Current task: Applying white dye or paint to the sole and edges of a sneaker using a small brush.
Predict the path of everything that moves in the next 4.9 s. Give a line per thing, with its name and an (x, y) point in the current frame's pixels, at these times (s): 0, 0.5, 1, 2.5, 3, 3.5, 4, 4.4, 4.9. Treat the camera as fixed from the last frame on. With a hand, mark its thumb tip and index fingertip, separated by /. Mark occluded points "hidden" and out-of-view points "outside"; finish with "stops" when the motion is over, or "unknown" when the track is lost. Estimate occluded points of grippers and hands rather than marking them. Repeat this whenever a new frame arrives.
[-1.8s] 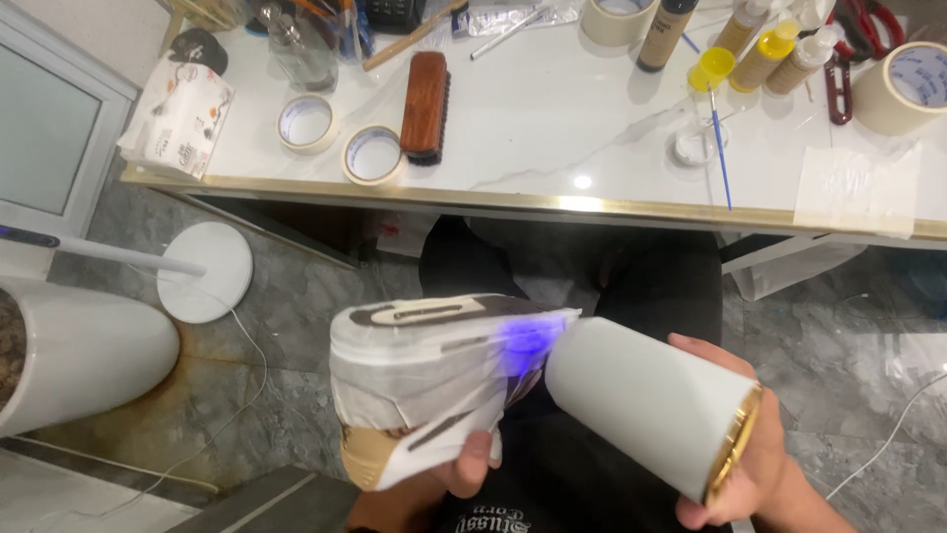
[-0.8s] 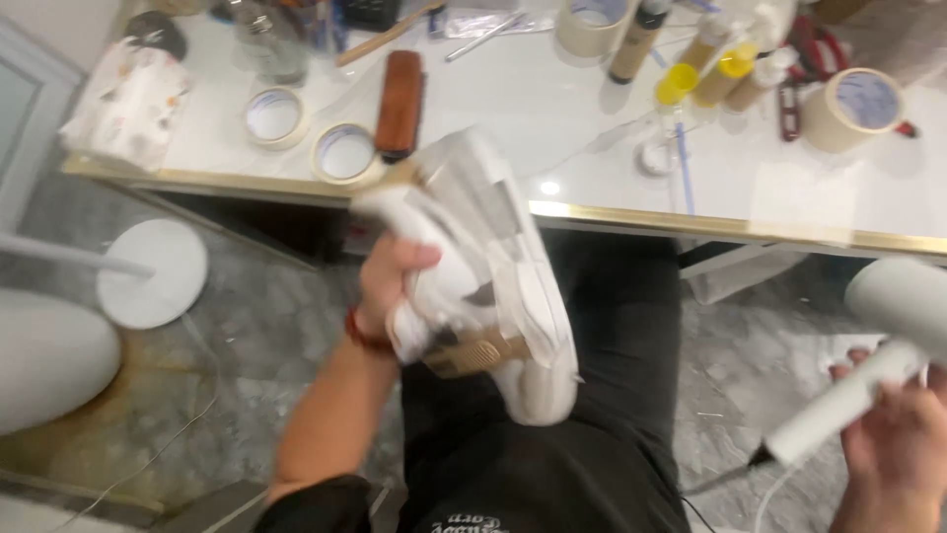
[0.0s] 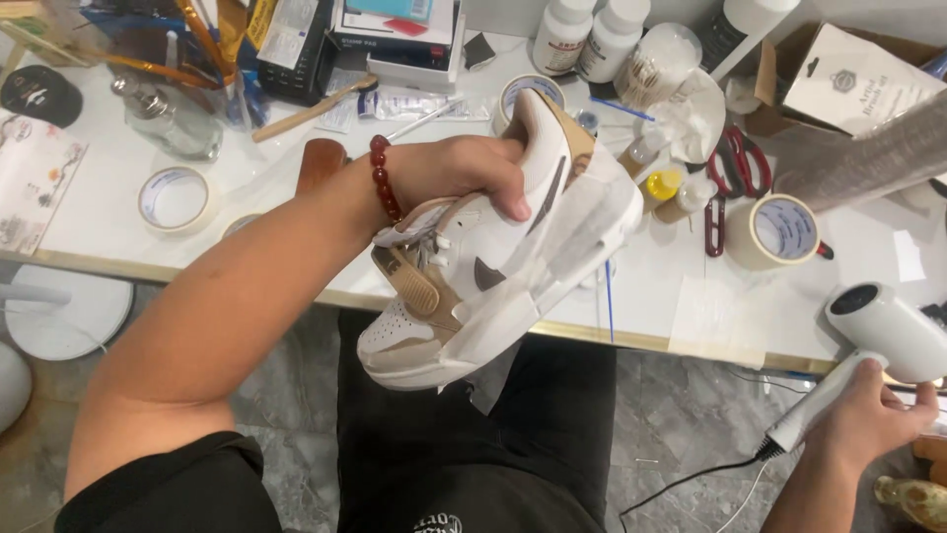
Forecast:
white and tan sneaker with masking tape: (503, 259) (511, 249) (507, 300) (442, 357) (426, 328) (425, 330) (420, 332) stops
white hair dryer: (879, 341) (882, 299) (873, 321) stops
blue-handled paintbrush: (610, 296) (610, 296) (610, 296) (610, 296) (679, 346) (651, 270) (639, 260) (650, 262) (655, 273)
left hand: (519, 205)/(538, 203) (535, 213)/(559, 211) (527, 259)/(553, 253) (401, 356)/(453, 302) (384, 342)/(418, 299) (388, 361)/(413, 332) (387, 366)/(409, 343) (385, 371)/(404, 344) (384, 374)/(407, 348)
right hand: (864, 374)/(925, 382) (875, 335)/(946, 337) (774, 327)/(816, 315) (651, 325)/(637, 301) (663, 375)/(665, 366) (647, 289)/(651, 291) (633, 280)/(641, 282) (634, 283)/(636, 288) (639, 291)/(640, 294)

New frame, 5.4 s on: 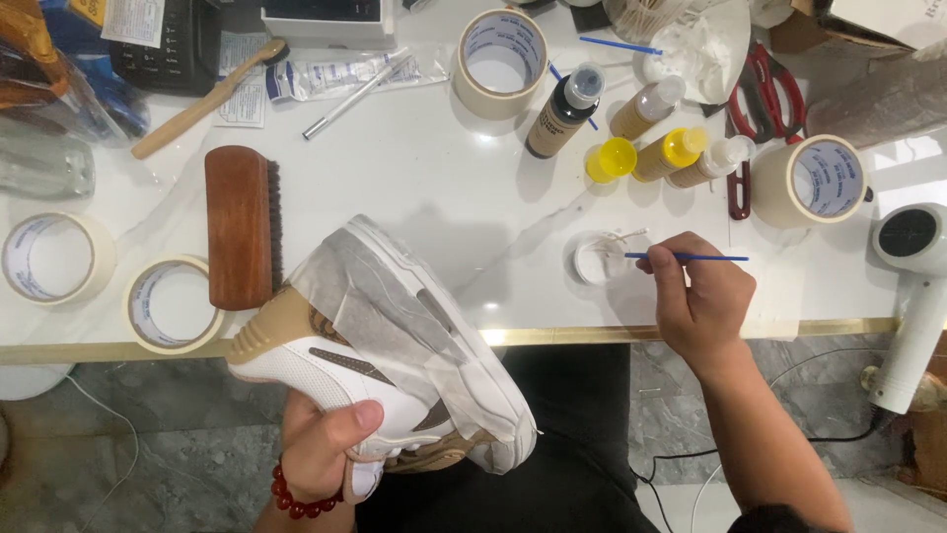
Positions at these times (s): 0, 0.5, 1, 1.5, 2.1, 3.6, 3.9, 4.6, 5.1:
white and tan sneaker with masking tape: (391, 349) (387, 353) (389, 354) (387, 354) (390, 358) (396, 349) (406, 357) (389, 393) (365, 400)
blue-handled paintbrush: (678, 256) (658, 259) (642, 279) (716, 259) (718, 297) (753, 302) (776, 325) (658, 486) (659, 443)
left hand: (361, 411)/(383, 362) (360, 413)/(384, 373) (360, 414)/(383, 372) (358, 416)/(379, 368) (362, 418)/(389, 368) (364, 405)/(383, 344) (373, 410)/(393, 340) (373, 488)/(400, 417) (300, 434)/(358, 306)
right hand: (660, 244)/(657, 252) (636, 254)/(636, 262) (625, 270)/(630, 274) (704, 249)/(694, 257) (711, 289)/(696, 283) (756, 300)/(737, 293) (775, 320)/(750, 312) (683, 497)/(694, 451) (679, 440)/(672, 411)

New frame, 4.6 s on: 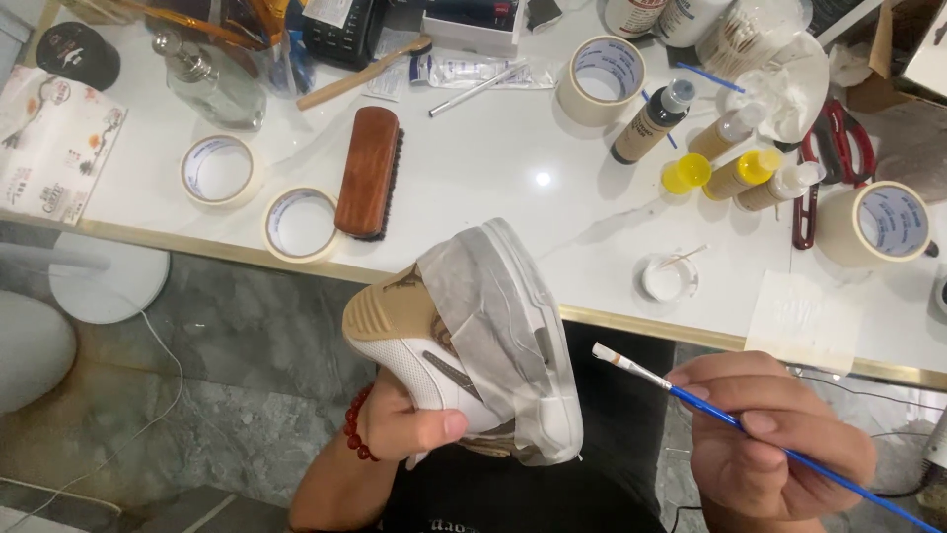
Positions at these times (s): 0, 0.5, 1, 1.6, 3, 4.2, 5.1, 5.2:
white and tan sneaker with masking tape: (476, 343) (468, 333) (490, 349) (502, 356) (499, 364) stops
blue-handled paintbrush: (740, 425) (742, 393) (728, 397) (731, 393) (737, 410) (762, 362) (718, 439) (739, 433)
left hand: (450, 422)/(481, 368) (419, 340)/(470, 260) (447, 378)/(494, 293) (457, 392)/(502, 307) (445, 388)/(505, 302) (451, 393)/(505, 285) (448, 386)/(489, 275) (446, 390)/(492, 276)
right hand: (763, 437)/(772, 411) (760, 395)/(751, 378) (726, 401)/(707, 389) (740, 396)/(722, 381) (758, 423)/(738, 403) (786, 375)/(769, 360) (718, 453)/(736, 435) (713, 443)/(738, 424)

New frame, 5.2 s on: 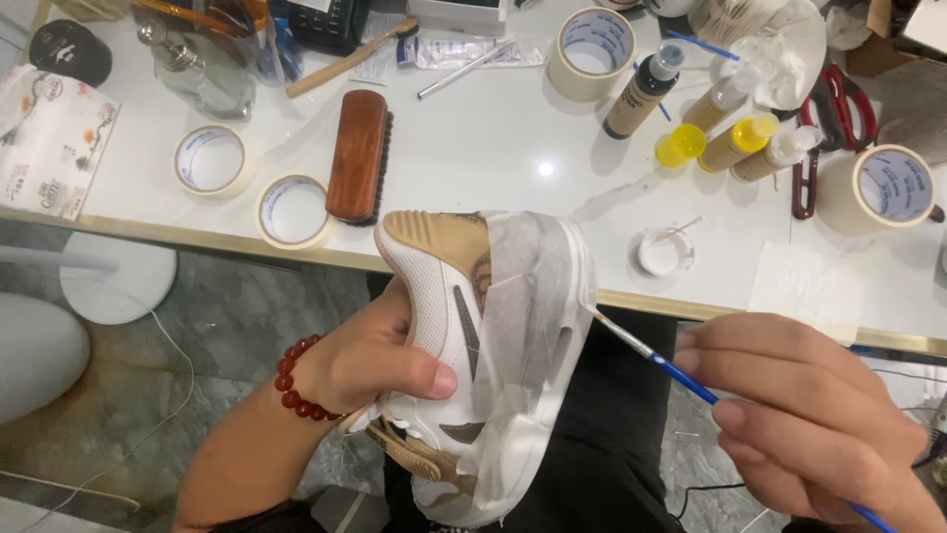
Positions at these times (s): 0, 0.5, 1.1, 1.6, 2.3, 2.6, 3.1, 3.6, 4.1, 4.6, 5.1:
white and tan sneaker with masking tape: (485, 352) (482, 351) (481, 351) (485, 350) (483, 348) (482, 347) (483, 348) (481, 346) (476, 343) (476, 340) (481, 332)
blue-handled paintbrush: (732, 415) (684, 430) (695, 413) (671, 441) (674, 407) (687, 414) (664, 434) (675, 419) (636, 450) (627, 454) (634, 445)
left hand: (436, 377)/(487, 266) (436, 378)/(484, 274) (435, 383)/(486, 279) (448, 388)/(491, 309) (447, 396)/(483, 339) (445, 394)/(477, 348) (447, 393)/(489, 318) (446, 393)/(494, 292) (438, 383)/(482, 276) (444, 376)/(484, 288) (456, 371)/(474, 338)
right hand: (706, 425)/(730, 404) (681, 443)/(702, 428) (684, 436)/(704, 419) (663, 444)/(691, 443) (658, 416)/(684, 403) (662, 422)/(694, 420) (654, 434)/(685, 435) (661, 423)/(689, 426) (638, 455)/(661, 459) (630, 458)/(661, 464) (633, 469)/(645, 463)

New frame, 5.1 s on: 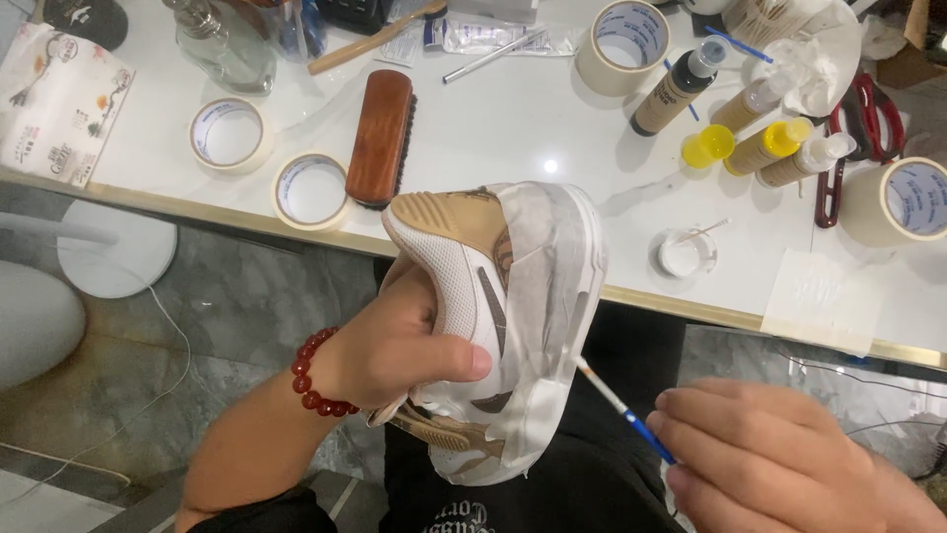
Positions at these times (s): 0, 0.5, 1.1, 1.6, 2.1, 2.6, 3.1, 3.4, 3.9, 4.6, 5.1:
white and tan sneaker with masking tape: (500, 320) (492, 318) (492, 320) (490, 325) (492, 328) (491, 327) (496, 337) (497, 339) (491, 339) (493, 330) (496, 329)
blue-handled paintbrush: (654, 441) (632, 458) (655, 426) (748, 404) (759, 393) (746, 449) (787, 361) (785, 396) (783, 368) (753, 417) (788, 379)
left hand: (474, 359)/(491, 326) (463, 349)/(489, 310) (460, 352)/(494, 289) (457, 352)/(495, 249) (452, 360)/(494, 238) (448, 351)/(493, 246) (446, 368)/(498, 266) (448, 371)/(503, 263) (455, 376)/(512, 249) (465, 375)/(503, 262) (455, 371)/(504, 257)
right hand: (651, 465)/(667, 460) (637, 486)/(653, 477) (660, 431)/(672, 419) (716, 412)/(707, 393) (724, 393)/(708, 376) (708, 437)/(703, 428) (761, 362)/(756, 341) (785, 386)/(776, 364) (786, 371)/(793, 350) (720, 426)/(756, 404) (771, 381)/(768, 359)

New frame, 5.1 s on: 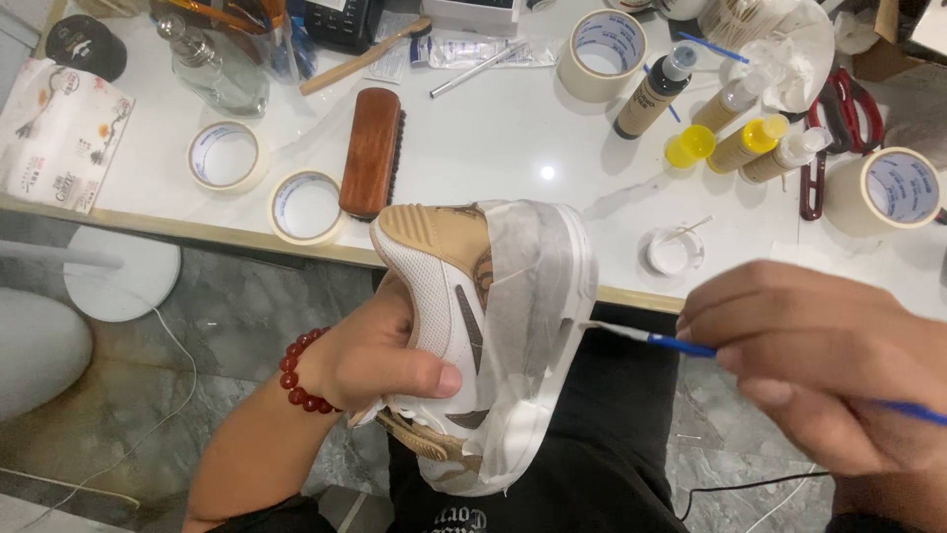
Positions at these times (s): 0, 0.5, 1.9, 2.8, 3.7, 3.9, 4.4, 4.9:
white and tan sneaker with masking tape: (485, 335) (489, 340) (480, 339) (479, 336) (473, 347) (473, 348) (459, 339) (444, 340)
blue-handled paintbrush: (758, 367) (766, 337) (783, 344) (760, 427) (799, 324) (802, 292) (742, 428) (664, 432)
left hand: (444, 376)/(493, 266) (451, 386)/(502, 294) (442, 397)/(482, 312) (444, 406)/(493, 308) (427, 413)/(487, 314) (428, 416)/(485, 335) (434, 447)/(467, 403) (422, 444)/(462, 393)
right hand: (742, 370)/(737, 349) (763, 352)/(737, 330) (749, 322)/(747, 297) (708, 398)/(740, 384) (757, 324)/(745, 305) (761, 285)/(752, 270) (718, 409)/(713, 392) (663, 445)/(686, 430)

